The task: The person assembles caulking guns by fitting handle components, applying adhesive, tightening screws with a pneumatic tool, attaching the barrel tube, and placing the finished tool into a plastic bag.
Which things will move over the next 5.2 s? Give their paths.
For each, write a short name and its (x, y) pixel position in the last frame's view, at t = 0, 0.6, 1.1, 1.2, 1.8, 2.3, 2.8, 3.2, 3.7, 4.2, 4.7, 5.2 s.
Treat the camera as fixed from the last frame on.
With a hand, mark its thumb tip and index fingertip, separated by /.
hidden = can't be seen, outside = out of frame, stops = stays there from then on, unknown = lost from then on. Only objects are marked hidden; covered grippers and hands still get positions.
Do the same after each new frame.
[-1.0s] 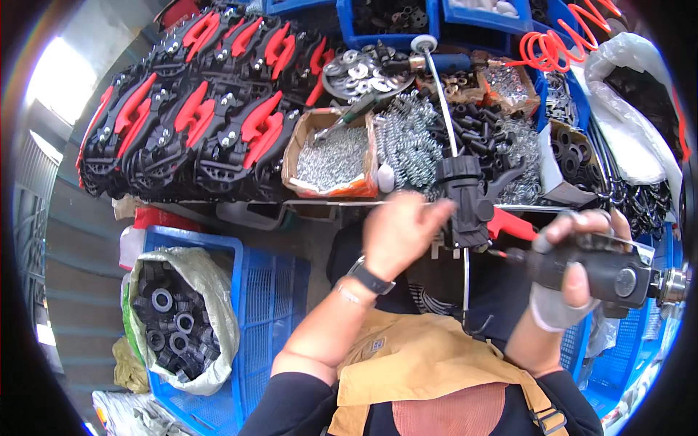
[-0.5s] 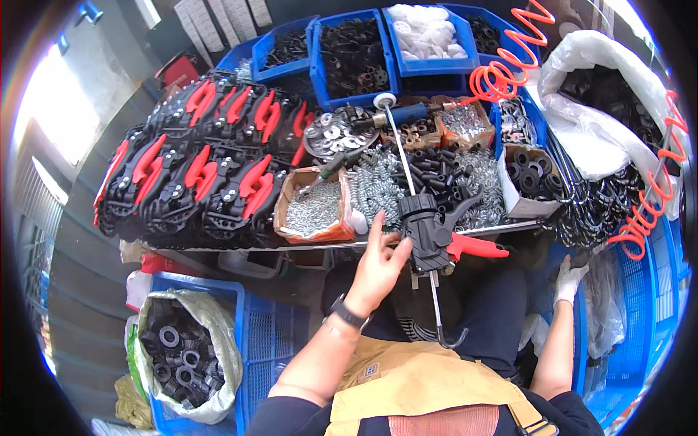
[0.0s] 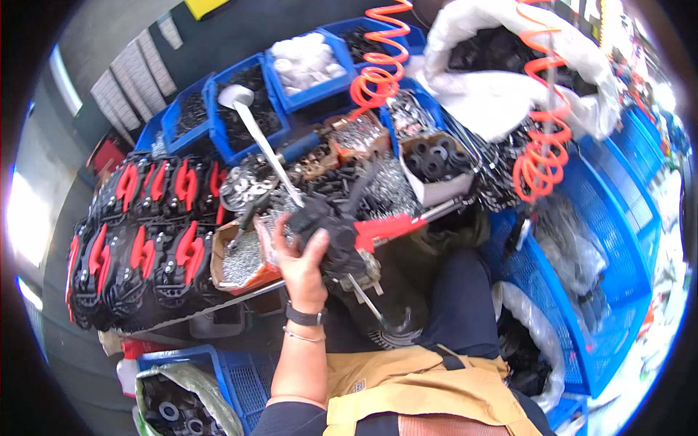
black and red caulking gun handle with rod: (327, 234) (504, 272) (504, 297) (497, 293) (548, 270) (271, 245) (260, 230) (179, 238) (198, 259) (210, 255) (252, 189) (398, 283)
black barrel tube: hidden hidden (603, 389) (606, 388) (542, 348) (402, 291) (394, 284) (342, 272) (367, 307) (368, 292) (280, 323) hidden
black barrel end cap: hidden hidden hidden hidden hidden hidden hidden hidden (476, 318) (478, 294) (317, 391) hidden
left hand: (323, 233)/(291, 209) (493, 294)/(481, 216) (483, 306)/(520, 301) (491, 304)/(524, 301) (520, 316)/(561, 302) (301, 263)/(328, 238) (264, 262)/(270, 210) (187, 267)/(198, 221) (195, 268)/(217, 243) (206, 256)/(226, 243) (269, 247)/(269, 211) (382, 319)/(374, 261)
right hand: (588, 400)/(598, 392) outside (582, 395)/(614, 378) (582, 386)/(605, 365) (522, 346)/(546, 299) (459, 325)/(460, 289) (441, 237)/(445, 227) (444, 274)/(447, 254) (467, 332)/(482, 322) (458, 339)/(475, 297) (428, 287)/(419, 260) (425, 323)/(404, 322)

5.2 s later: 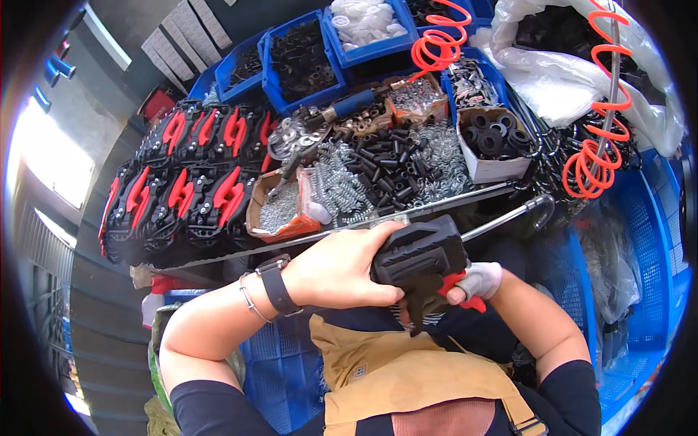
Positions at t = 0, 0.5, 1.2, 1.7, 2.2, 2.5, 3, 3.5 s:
black and red caulking gun handle with rod: (421, 259) (444, 259) (682, 207) hidden (561, 122) (536, 119) (608, 36) (454, 64)
black barrel tube: hidden hidden (593, 263) (611, 295) (581, 266) (566, 265) (596, 233) (560, 242)
black barrel end cap: hidden hidden (518, 280) (538, 313) (534, 337) (530, 354) (520, 389) hidden
clear plastic bag: (551, 87) (551, 87) (557, 83) (553, 124) (505, 11) (550, 193) (587, 153) (525, 191)
left hand: (395, 295)/(401, 231) (422, 292)/(421, 237) (540, 65)/(518, 49) (527, 205)/(527, 201) (474, 15)/outside (555, 339)/(579, 339) (509, 301)/(515, 297) (569, 305)/(571, 260)
right hand: (440, 309)/(420, 303) (491, 200)/(466, 211) (538, 277)/(568, 246) (556, 318)/(598, 267) (561, 349)/(573, 304) (554, 362)/(564, 307) (596, 313)/(584, 251) (578, 289)/(579, 251)

